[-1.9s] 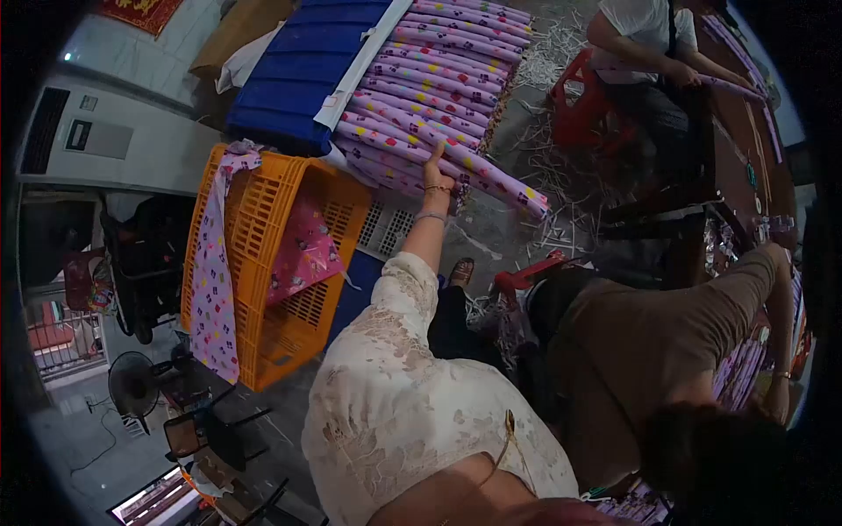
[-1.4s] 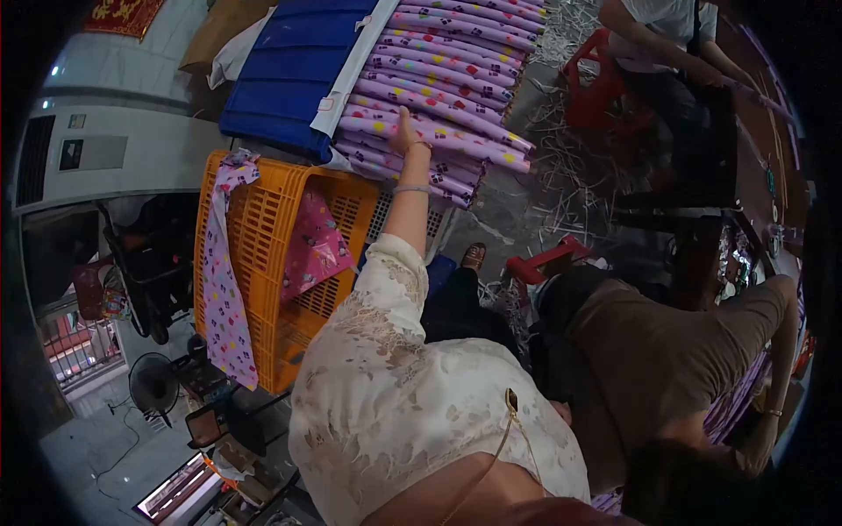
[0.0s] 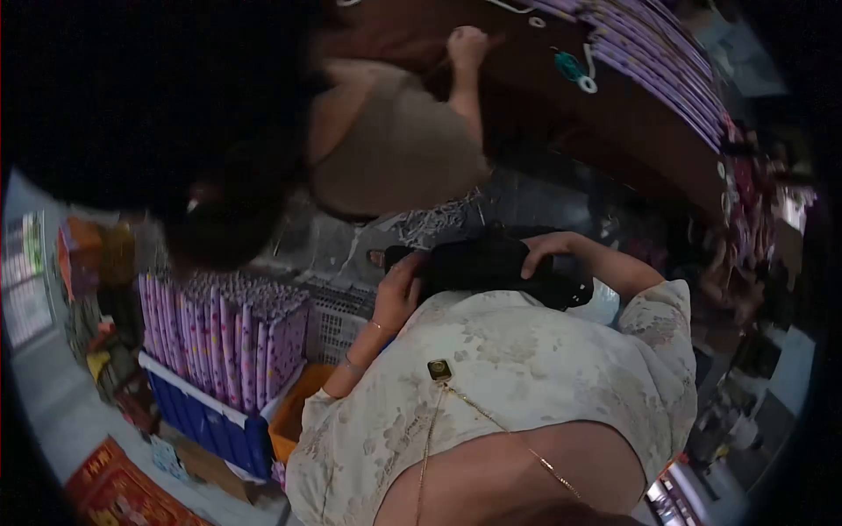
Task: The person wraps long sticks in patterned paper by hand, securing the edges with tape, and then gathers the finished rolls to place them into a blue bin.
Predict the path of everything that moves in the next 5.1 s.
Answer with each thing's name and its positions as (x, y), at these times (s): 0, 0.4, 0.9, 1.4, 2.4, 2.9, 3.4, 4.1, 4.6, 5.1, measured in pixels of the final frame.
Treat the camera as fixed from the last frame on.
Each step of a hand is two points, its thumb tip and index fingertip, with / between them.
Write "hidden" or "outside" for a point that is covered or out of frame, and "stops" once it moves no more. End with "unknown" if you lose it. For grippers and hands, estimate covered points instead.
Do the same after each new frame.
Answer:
black waist bag: (480, 267) (533, 220) (598, 151) (624, 146) (644, 134) (625, 134) (630, 134) (686, 164) (689, 185) hidden
left hand: (420, 279)/(422, 258) (502, 226)/(505, 205) (576, 153)/(578, 139) (601, 127)/(589, 117) (656, 154)/(650, 138) (650, 161)/(643, 147) (557, 25)/(560, 29) (694, 165)/(696, 155) (609, 148)/(604, 144) (528, 222)/(518, 232)
right hand: (523, 276)/(516, 278) (553, 244)/(540, 217) (611, 173)/(608, 147) (630, 174)/(644, 162) (660, 153)/(661, 144) (647, 161)/(648, 152) (654, 171)/(646, 151) (684, 162)/(676, 153) (711, 198)/(708, 201) (673, 302)/(671, 299)

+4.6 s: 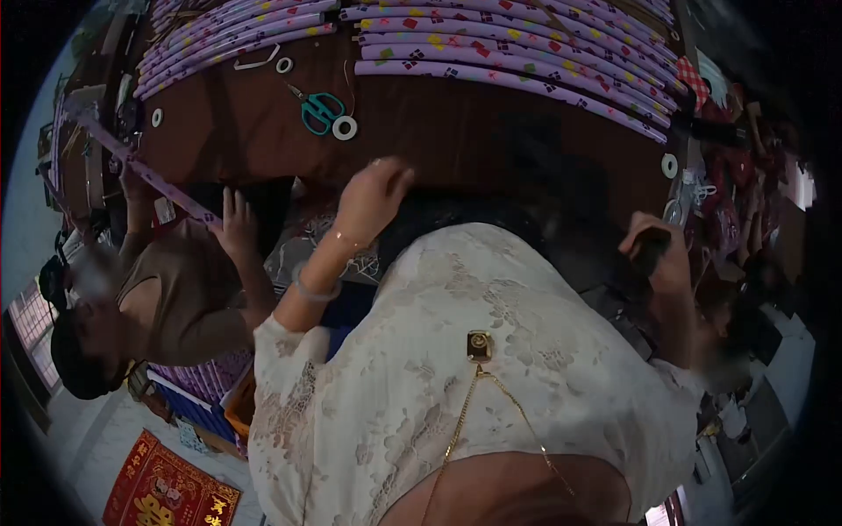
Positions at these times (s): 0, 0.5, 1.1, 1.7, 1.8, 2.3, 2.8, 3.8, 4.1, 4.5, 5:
bundle of purple patterned paper rolls: hidden hidden hidden hidden hidden hidden hidden (202, 61) (192, 62) (180, 59) (183, 86)
left hand: (407, 181)/(404, 172) (350, 279)/(344, 288) (274, 256)/(291, 287) (450, 137)/(466, 162) (475, 141)/(484, 170) (509, 161)/(496, 183) (516, 194)/(496, 214) (250, 80)/(250, 80) (208, 54)/(216, 62) (199, 62)/(205, 61) (207, 87)/(213, 80)
right hand: (632, 245)/(625, 247) (603, 341)/(604, 332) (634, 231)/(622, 230) (563, 161)/(541, 157) (550, 165)/(531, 160) (548, 180)/(530, 161) (539, 204)/(510, 164) (333, 40)/(336, 34) (295, 28)/(295, 11) (291, 34)/(281, 16) (305, 76)/(292, 59)

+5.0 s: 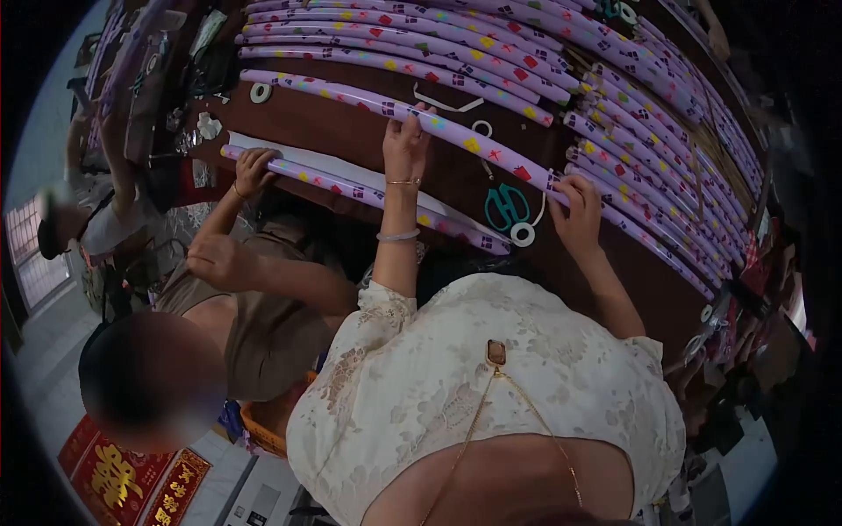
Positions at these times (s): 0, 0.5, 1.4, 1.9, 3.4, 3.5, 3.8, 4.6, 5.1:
bundle of purple patterned paper rolls: (408, 114) (410, 143) (380, 122) (386, 130) (389, 130) (388, 129) (395, 128) (371, 115) (354, 112)
left hand: (410, 117)/(410, 105) (417, 132)/(427, 128) (405, 120)/(427, 106) (432, 131)/(443, 122) (431, 135)/(436, 128) (431, 136)/(434, 129) (427, 137)/(428, 131) (431, 147)/(433, 140) (430, 145)/(431, 136)
right hand: (552, 197)/(560, 183) (550, 220)/(551, 204) (537, 203)/(544, 183) (545, 221)/(548, 204) (542, 205)/(535, 180) (540, 206)/(530, 185) (520, 89)/(520, 74) (384, 53)/(375, 36) (370, 52)/(361, 37)

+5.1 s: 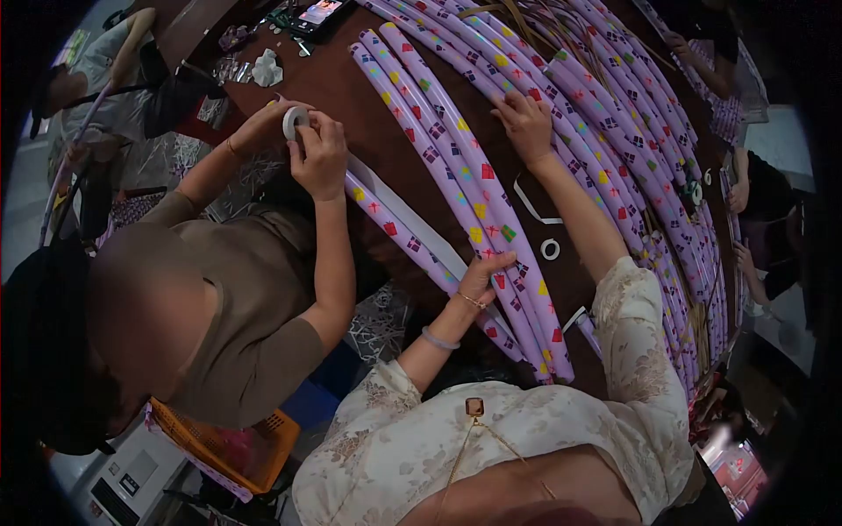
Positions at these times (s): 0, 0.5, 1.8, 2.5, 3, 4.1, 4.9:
bundle of purple patterned paper rolls: (474, 191) (471, 189) (481, 192) (480, 206) (489, 212) (497, 230) (488, 221)
purple patterned paper roll: (492, 92) (492, 92) (492, 92) (492, 92) (492, 92) (492, 92) (519, 116)
right hand: (495, 114)/(498, 94) (491, 112)/(485, 92) (515, 127)/(505, 100) (559, 186)/(565, 165) (594, 229)/(596, 211) (597, 264)/(615, 248) (617, 256)/(627, 241)

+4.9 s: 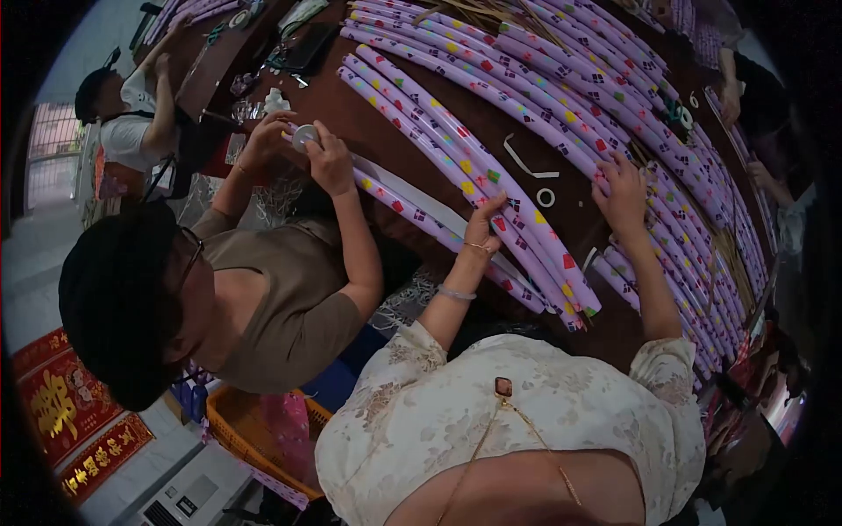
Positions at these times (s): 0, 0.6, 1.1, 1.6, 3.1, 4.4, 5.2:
bundle of purple patterned paper rolls: (474, 178) (461, 194) (455, 191) (452, 191) (228, 451) (158, 317) (152, 320)
purple patterned paper roll: (497, 95) (504, 133) (491, 152) hidden hidden hidden hidden
left hand: (502, 195)/(504, 190) (503, 196)/(505, 193) (498, 197)/(504, 193) (488, 193)/(497, 191) (270, 380)/(275, 365) (186, 269)/(194, 259) (195, 313)/(193, 325)
right hand: (602, 181)/(605, 163) (591, 267)/(593, 237) (564, 282)/(568, 255) (544, 304)/(556, 251) (348, 401)/(305, 382) (208, 240)/(195, 238) (183, 285)/(178, 285)

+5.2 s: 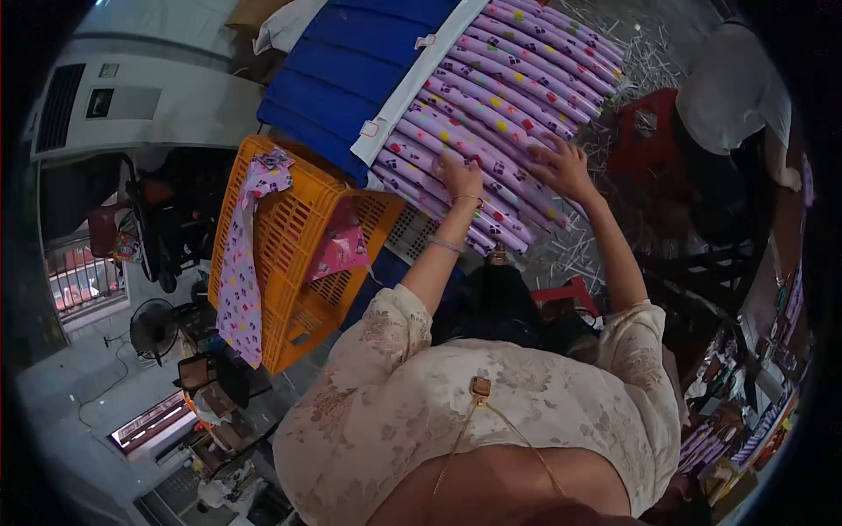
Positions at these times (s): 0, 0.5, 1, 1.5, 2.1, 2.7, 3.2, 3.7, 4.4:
bundle of purple patterned paper rolls: (489, 142) (507, 136) (487, 134) stops
left hand: (468, 160)/(437, 147) (470, 134)/(471, 106) (472, 110)/(469, 82) (412, 188)/(391, 168) (424, 182)/(396, 178) (392, 144)/(376, 147) (382, 144)/(365, 147) (394, 153)/(376, 149) (381, 147)/(376, 155)
right hand: (541, 168)/(538, 145) (608, 201)/(594, 191) (577, 235)/(565, 229) (553, 240)/(531, 234) (508, 234)/(520, 223) (538, 272)/(540, 262) (506, 249)/(504, 231) (494, 247)/(489, 232) (511, 256)/(498, 232)

